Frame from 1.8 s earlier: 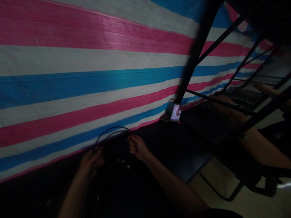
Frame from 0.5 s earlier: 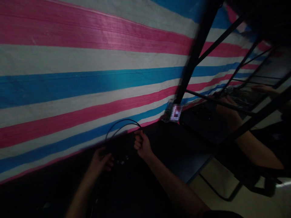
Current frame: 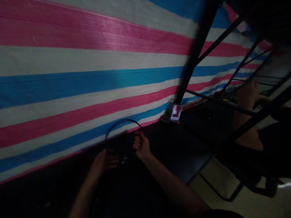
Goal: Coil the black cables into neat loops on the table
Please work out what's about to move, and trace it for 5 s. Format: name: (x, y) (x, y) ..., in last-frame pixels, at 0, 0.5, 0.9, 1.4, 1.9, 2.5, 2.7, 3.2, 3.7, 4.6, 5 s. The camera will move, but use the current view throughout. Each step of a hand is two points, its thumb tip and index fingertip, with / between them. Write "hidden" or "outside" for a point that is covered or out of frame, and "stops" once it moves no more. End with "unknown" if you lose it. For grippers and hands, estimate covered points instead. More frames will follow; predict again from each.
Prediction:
black cable with silver plugs: (122, 133) (114, 138) (108, 143) (120, 179) (122, 183) (122, 177) (124, 171) (121, 177) (120, 180) (121, 146) (139, 152)
left hand: (109, 147)/(113, 151) (103, 147)/(105, 150) (94, 147)/(94, 150) (118, 158)/(117, 167) (113, 149)/(112, 149) (117, 153)/(117, 149) (119, 157)/(119, 154) (119, 157)/(117, 155) (117, 156)/(114, 163) (110, 148)/(109, 153) (129, 153)/(125, 148)
right hand: (140, 131)/(137, 134) (130, 140)/(126, 146) (119, 154)/(114, 161) (116, 166)/(112, 161) (108, 181)/(107, 176) (118, 159)/(117, 158) (123, 148)/(123, 148) (119, 158)/(116, 155) (120, 156)/(122, 156) (136, 131)/(133, 135) (145, 135)/(143, 132)

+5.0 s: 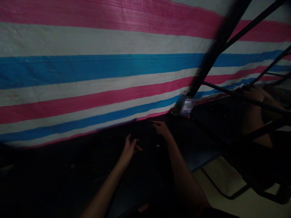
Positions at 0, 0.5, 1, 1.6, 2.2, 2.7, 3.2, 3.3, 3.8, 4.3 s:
black cable with silver plugs: (146, 138) (154, 141) (149, 139) (153, 139) stops
large black cable coil: (100, 157) (100, 157) (100, 157) (107, 154) (100, 156) (110, 149) (114, 152) (114, 152) (115, 150) (116, 148)
left hand: (137, 138)/(134, 133) (141, 146)/(143, 142) (136, 141)/(139, 138) (104, 139)/(105, 132) (91, 136)/(91, 136) (103, 130)/(102, 126) (111, 138)/(106, 135) (110, 138)/(106, 135) (105, 135)/(104, 134) (106, 133)/(103, 135)
right hand: (153, 124)/(151, 121) (156, 125)/(157, 124) (152, 123)/(150, 123) (130, 142)/(127, 142) (133, 137)/(131, 139) (121, 135)/(120, 139) (128, 132)/(128, 136) (127, 133)/(127, 136) (125, 144)/(126, 140) (128, 137)/(126, 133)

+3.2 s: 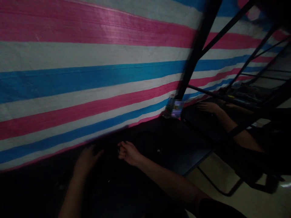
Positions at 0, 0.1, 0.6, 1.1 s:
left hand: (102, 150)/(97, 146) (101, 149)/(97, 146) (96, 146)/(95, 146) (96, 144)/(93, 147)
right hand: (119, 141)/(119, 145) (118, 143)/(119, 146) (117, 154)/(118, 150) (119, 147)/(118, 142)

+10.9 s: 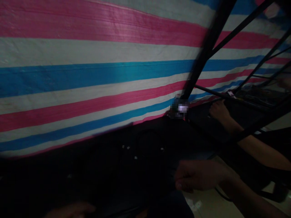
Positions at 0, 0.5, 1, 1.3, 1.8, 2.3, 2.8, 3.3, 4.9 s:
black cable: (134, 204) (141, 187) (126, 186) (148, 191) (141, 196) (132, 184) (145, 188) (142, 192) (130, 178)
right hand: (174, 188)/(191, 192) (154, 186)/(169, 189) (161, 188)/(174, 191) (146, 196)/(159, 203) (146, 212)/(153, 214) (153, 187)/(160, 196) (146, 192)/(155, 200) (154, 193)/(167, 198) (146, 165)/(144, 176)

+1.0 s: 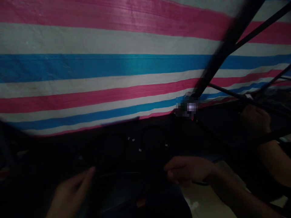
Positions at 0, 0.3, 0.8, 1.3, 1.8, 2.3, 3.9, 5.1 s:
black cable: (130, 173) (151, 180) (143, 183) (135, 171) (147, 177) (144, 181) (134, 167) (126, 161)
right hand: (164, 179)/(175, 184) (149, 184)/(159, 192) (147, 197)/(153, 200) (155, 177)/(161, 186) (148, 180)/(156, 189) (155, 183)/(167, 190) (149, 157)/(147, 167) (167, 159)/(168, 163)

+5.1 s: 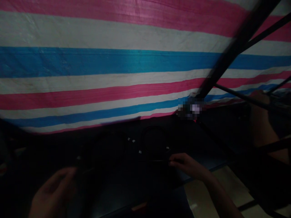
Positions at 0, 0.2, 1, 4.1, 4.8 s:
black cable: (125, 163) (125, 164) (135, 150) (128, 170) (128, 155)
right hand: (168, 163)/(169, 168) (158, 174)/(162, 179) (145, 176)/(150, 197) (178, 162)/(182, 168) (206, 152)/(209, 160)

